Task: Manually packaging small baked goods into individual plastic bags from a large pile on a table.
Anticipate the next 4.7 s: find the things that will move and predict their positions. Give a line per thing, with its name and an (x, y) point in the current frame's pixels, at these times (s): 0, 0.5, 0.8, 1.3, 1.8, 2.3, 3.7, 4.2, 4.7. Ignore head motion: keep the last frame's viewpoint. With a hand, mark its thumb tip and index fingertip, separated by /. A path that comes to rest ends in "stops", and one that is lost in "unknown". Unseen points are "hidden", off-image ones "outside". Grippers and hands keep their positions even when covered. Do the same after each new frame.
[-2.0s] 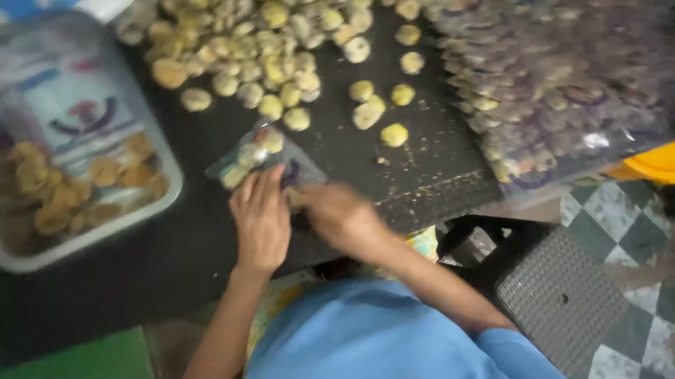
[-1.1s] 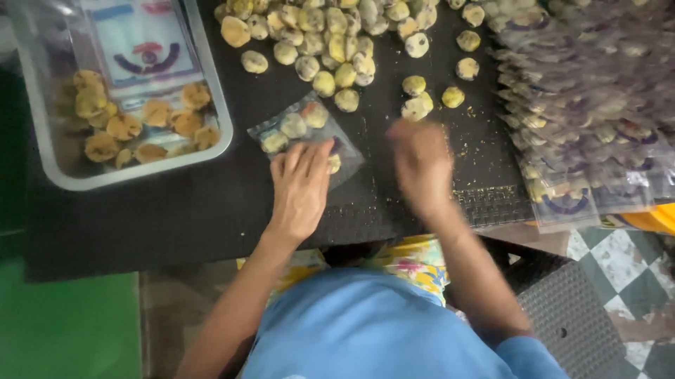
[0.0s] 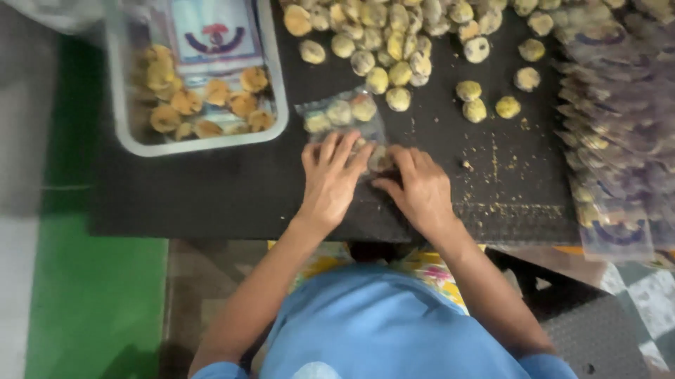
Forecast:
clear printed plastic bag: (342, 132) (336, 125) (339, 123) (345, 130) (355, 121) (363, 148) (590, 3) (591, 20) hidden
round yellow cookie: hidden (342, 123) (345, 125) (353, 133) (365, 145) (378, 157) hidden hidden hidden
round pale cookie: (380, 160) (366, 128) (368, 128) (376, 135) (386, 146) (395, 157) hidden hidden hidden
left hand: (365, 165)/(371, 147) (329, 148)/(328, 142) (330, 152)/(334, 143) (342, 158)/(352, 148) (393, 135)/(399, 125) (345, 188)/(347, 182) unknown
right hand: (378, 186)/(392, 156) (374, 143)/(374, 143) (381, 151)/(373, 145) (389, 157)/(380, 150) (392, 161)/(384, 154) (356, 190)/(364, 164) outside (556, 9)/(579, 3) (511, 132)/(503, 103)

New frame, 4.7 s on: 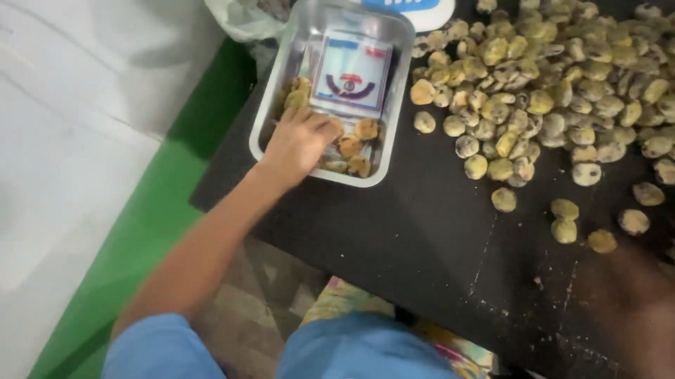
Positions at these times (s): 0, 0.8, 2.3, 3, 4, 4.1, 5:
clear printed plastic bag: (351, 74) (354, 83) (459, 231) (469, 238) (443, 222) stops
round yellowish cookie: (564, 230) (564, 230) (564, 230) (564, 230) (502, 224) (506, 250) (455, 232)
round yellowish cookie: (504, 199) (504, 199) (504, 199) (504, 199) (444, 233) hidden hidden
left hand: (315, 143)/(334, 130) (342, 86)/(338, 89) (444, 253)/(457, 239) (464, 267)/(478, 244) (450, 248)/(459, 231) (445, 247)/(458, 235) (424, 259)/(439, 219)
right hand: (604, 293)/(604, 258) (521, 319)/(519, 311) (574, 232)/(570, 214) (544, 257)/(567, 245) (501, 233)/(515, 221) (502, 257)/(519, 248) (455, 254)/(458, 249)

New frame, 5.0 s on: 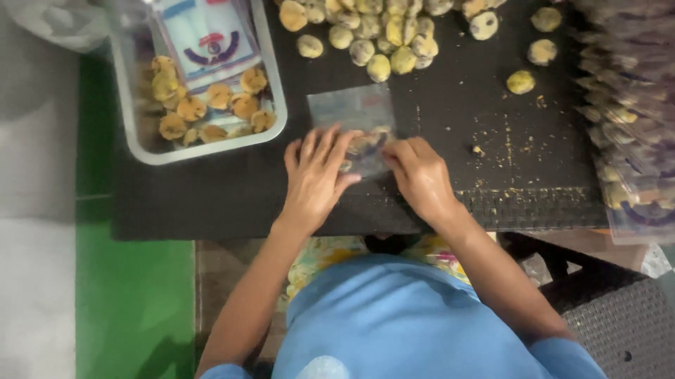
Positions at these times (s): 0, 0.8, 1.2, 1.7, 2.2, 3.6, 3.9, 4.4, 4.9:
clear printed plastic bag: (353, 131) (342, 138) (341, 140) (324, 147) (318, 151) (335, 134) (330, 138) (351, 131) (355, 131)
round yellowish cookie: hidden (322, 127) (325, 136) (308, 138) hidden hidden (301, 117) (317, 138) (321, 132)
round yellowish cookie: (384, 139) (364, 118) (363, 111) hidden hidden hidden (350, 111) (349, 102) (357, 100)
round yellowish cookie: hidden (340, 113) (340, 116) hidden hidden hidden (327, 112) (332, 116) (336, 113)
round dark-spotted cookie: (379, 67) (379, 67) (379, 67) (379, 67) (379, 67) (379, 67) (374, 66) (440, 127) hidden
left hand: (360, 177)/(353, 131) (320, 164)/(325, 138) (329, 185)/(326, 146) (313, 176)/(320, 164) (318, 184)/(324, 176) (356, 115)/(356, 113) (321, 148)/(330, 136) (378, 155)/(377, 140) (380, 162)/(382, 135)
right hand: (387, 158)/(387, 152) (384, 164)/(377, 130) (389, 163)/(375, 124) (330, 138)/(312, 125) (311, 135)/(312, 128) (366, 159)/(365, 157) (370, 84)/(378, 42) (455, 124)/(432, 123) (438, 102)/(418, 93)

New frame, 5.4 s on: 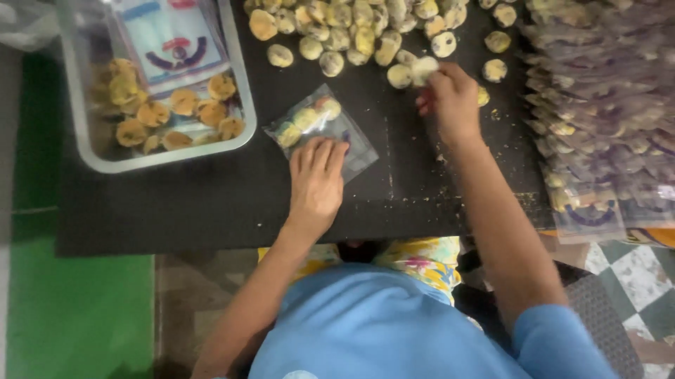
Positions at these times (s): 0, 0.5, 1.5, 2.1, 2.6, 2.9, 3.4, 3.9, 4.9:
clear printed plastic bag: (321, 136) (323, 139) (320, 140) (304, 138) (297, 128) (307, 125) (453, 101) (577, 8) hidden
round yellowish cookie: (287, 135) (291, 137) (290, 138) (274, 128) (268, 111) (283, 111) hidden hidden hidden
round yellowish cookie: (306, 119) (310, 121) (310, 124) (296, 119) (291, 105) (307, 104) hidden hidden hidden
round yellow cookie: (424, 69) (370, 165) hidden hidden (301, 127) (309, 127) hidden hidden hidden
round pale cookie: (400, 76) (400, 76) (361, 178) (335, 161) (317, 129) (338, 126) hidden hidden hidden
left hand: (333, 164)/(346, 148) (345, 160)/(347, 144) (347, 157)/(352, 144) (311, 165)/(313, 147) (289, 154)/(292, 149) (303, 155)/(309, 158) (301, 180)/(313, 167) (283, 176)/(302, 168) (197, 85)/(207, 71)
right hand: (433, 77)/(424, 75) (378, 173)/(376, 162) (367, 172)/(379, 172) (342, 169)/(349, 150) (341, 150)/(333, 142) (331, 165)/(330, 158) (456, 71)/(448, 81) (568, 17)/(567, 23) (486, 16)/outside

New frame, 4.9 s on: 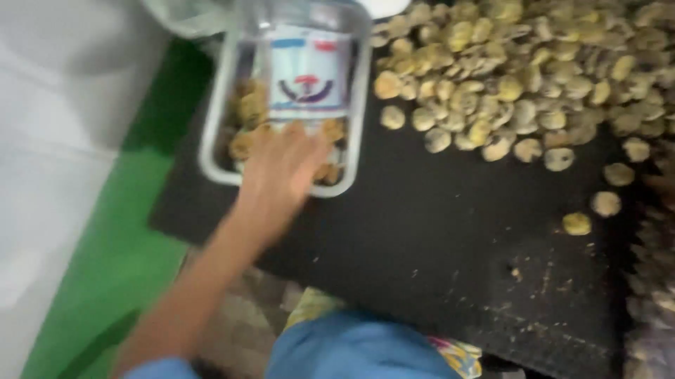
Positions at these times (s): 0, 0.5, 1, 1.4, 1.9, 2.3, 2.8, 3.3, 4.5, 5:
clear printed plastic bag: (308, 72) (344, 119) (379, 164) (406, 199) (383, 202) (382, 217) (390, 211) (397, 210) (401, 212) (393, 202)
round pale cookie: hidden hidden hidden hidden (553, 172) (553, 172) (482, 241) hidden hidden hidden
round cream cookie: hidden hidden hidden hidden hidden hidden (501, 227) (501, 227) (456, 287) (448, 256)
left hand: (313, 152)/(327, 144) (367, 173)/(372, 163) (326, 181)/(333, 176) (422, 260)/(420, 262) (424, 255)/(419, 264) (404, 267)/(424, 247) (419, 262)/(422, 244) (429, 270)/(438, 246) (432, 261)/(444, 248) (418, 270)/(433, 247)
right hand: (612, 155)/(622, 131) (448, 315)/(454, 296) (494, 341)/(496, 323) (450, 264)/(443, 261) (574, 119)/(611, 99) (515, 176)/(530, 159) (486, 248)/(496, 246) (484, 238)/(499, 213) (447, 282)/(466, 282) (429, 257)/(437, 243)

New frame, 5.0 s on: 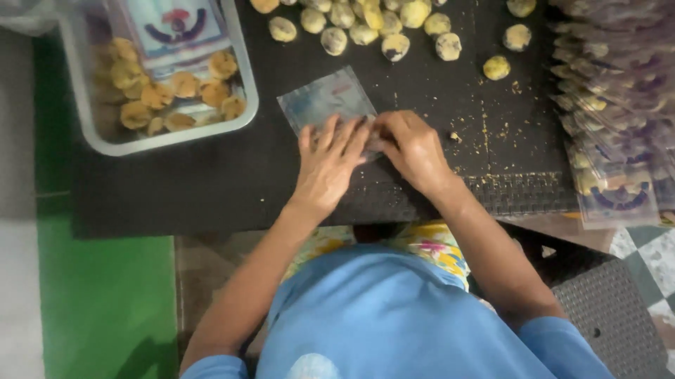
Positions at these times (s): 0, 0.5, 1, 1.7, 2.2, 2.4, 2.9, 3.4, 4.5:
clear printed plastic bag: (330, 114) (336, 100) (328, 97) (336, 95) (341, 96) (339, 94) (336, 105) (329, 103) (306, 94)
round pale cookie: hidden (313, 105) (295, 83) (308, 103) (308, 101) (308, 102) (304, 107) (299, 104) (277, 80)
round pale cookie: hidden (339, 100) (327, 71) (335, 80) (332, 78) (333, 78) (324, 88) (321, 87) (301, 71)
round cream cookie: (381, 122) (364, 97) (347, 69) (354, 68) (353, 69) (352, 66) (344, 76) (344, 79) (328, 70)
round dark-spotted cookie: (394, 46) (394, 46) (394, 46) hidden hidden hidden hidden hidden (285, 105)
round speckled cookie: (447, 46) (447, 46) (447, 46) (447, 46) (417, 127) (373, 119) hidden hidden (311, 100)
round yellowish cookie: (437, 24) (437, 24) (437, 24) (437, 24) (437, 24) (437, 24) (423, 72) (385, 139) (337, 98)
left hand: (365, 156)/(368, 125) (329, 131)/(334, 120) (307, 126)/(313, 93) (365, 122)/(365, 95) (355, 119)/(369, 97) (364, 119)/(369, 96) (377, 128)/(371, 100) (355, 133)/(366, 107) (310, 134)/(318, 118)
right hand: (373, 141)/(374, 122) (374, 130)/(369, 120) (383, 89)/(373, 70) (393, 117)/(393, 109) (417, 119)/(423, 107) (384, 121)/(388, 113) (422, 71)/(425, 56) (377, 156)/(397, 116) (349, 121)/(345, 120)

